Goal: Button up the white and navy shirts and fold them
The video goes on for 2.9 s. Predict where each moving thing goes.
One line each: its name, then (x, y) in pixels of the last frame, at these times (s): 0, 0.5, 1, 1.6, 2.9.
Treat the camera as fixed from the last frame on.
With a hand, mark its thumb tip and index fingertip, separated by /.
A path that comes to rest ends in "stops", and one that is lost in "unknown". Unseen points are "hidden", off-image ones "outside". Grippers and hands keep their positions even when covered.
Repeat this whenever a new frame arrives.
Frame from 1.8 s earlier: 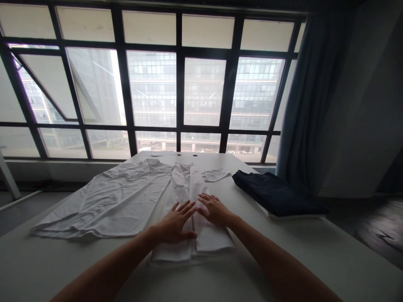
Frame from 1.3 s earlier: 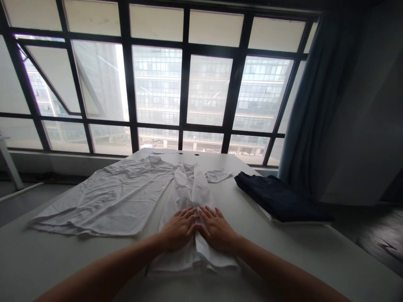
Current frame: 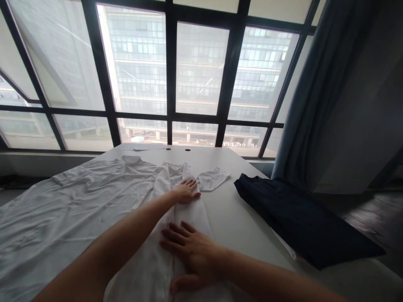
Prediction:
folded white shirt: (173, 222) (180, 216) (173, 218) (173, 214) (170, 259)
left hand: (200, 194)/(198, 185) (200, 180)/(196, 175) (185, 176)/(184, 171) (174, 173)/(172, 171) (117, 276)/(141, 253)
right hand: (172, 292)/(157, 243) (175, 288)/(158, 260) (175, 300)/(157, 258) (173, 290)/(156, 257) (224, 243)/(208, 230)

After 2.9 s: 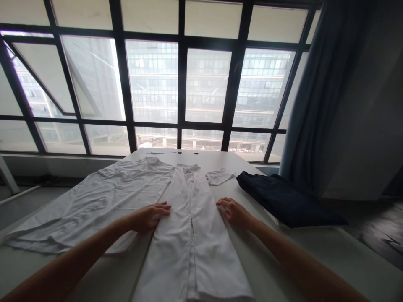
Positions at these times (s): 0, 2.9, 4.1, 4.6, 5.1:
folded white shirt: (190, 220) (187, 200) (185, 201) (188, 202) (187, 204)
left hand: (159, 224)/(172, 214) (173, 188)/(167, 184) (182, 217)/(180, 205) (182, 233)/(181, 209) (170, 212)/(172, 213)
right hand: (227, 213)/(216, 205) (203, 190)/(208, 183) (189, 223)/(187, 206) (208, 206)/(208, 194) (197, 218)/(191, 217)

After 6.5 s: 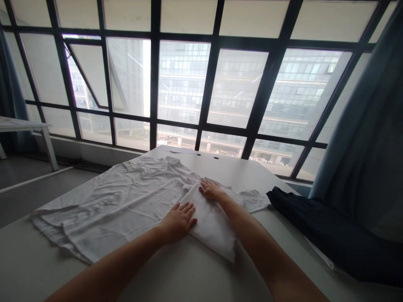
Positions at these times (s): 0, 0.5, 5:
folded white shirt: (205, 218) (207, 215) (350, 233)
white long-sleeved shirt: (126, 203) (126, 203) (207, 227)
left hand: (196, 218)/(198, 208) (196, 218)/(197, 208) (171, 187)/(166, 188)
right hand: (197, 187)/(198, 182) (207, 188)/(207, 183) (228, 213)/(226, 201)

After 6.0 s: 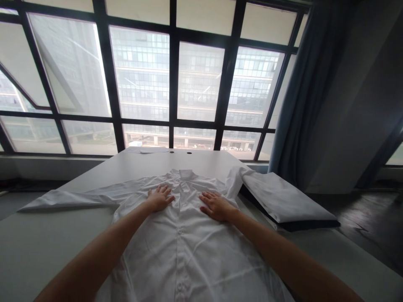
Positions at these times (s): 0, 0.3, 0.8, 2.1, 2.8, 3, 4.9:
white long-sleeved shirt: (179, 226) (179, 229) (180, 229) (178, 236) (177, 237) (178, 237) (180, 225)
left hand: (174, 197)/(172, 190) (175, 199)/(176, 200) (179, 208)/(175, 208) (186, 202)/(178, 210) (181, 204)/(180, 207) (178, 205)/(178, 206) (179, 185)/(178, 191)
right hand: (200, 208)/(199, 197) (188, 203)/(182, 198) (186, 203)/(181, 205) (183, 206)/(179, 205) (183, 206)/(182, 208) (182, 206)/(183, 209) (181, 187)/(183, 189)

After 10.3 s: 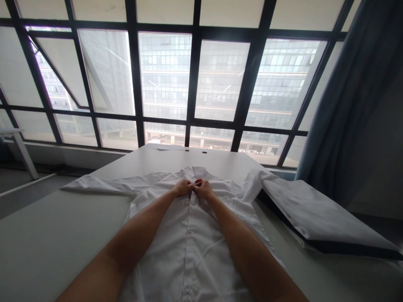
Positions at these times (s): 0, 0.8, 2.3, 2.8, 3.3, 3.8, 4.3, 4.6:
left hand: (193, 185)/(191, 192) (191, 195)/(190, 188) (180, 177)/(180, 174) (181, 176)/(181, 176) (182, 177)/(180, 169) (184, 176)/(182, 174) (182, 179)/(182, 168) (185, 175)/(182, 166)
right hand: (193, 188)/(194, 183) (199, 191)/(201, 187) (207, 177)/(208, 171) (198, 176)/(199, 176) (203, 169)/(202, 170) (206, 167)/(205, 167) (194, 172)/(195, 173) (185, 179)/(189, 176)

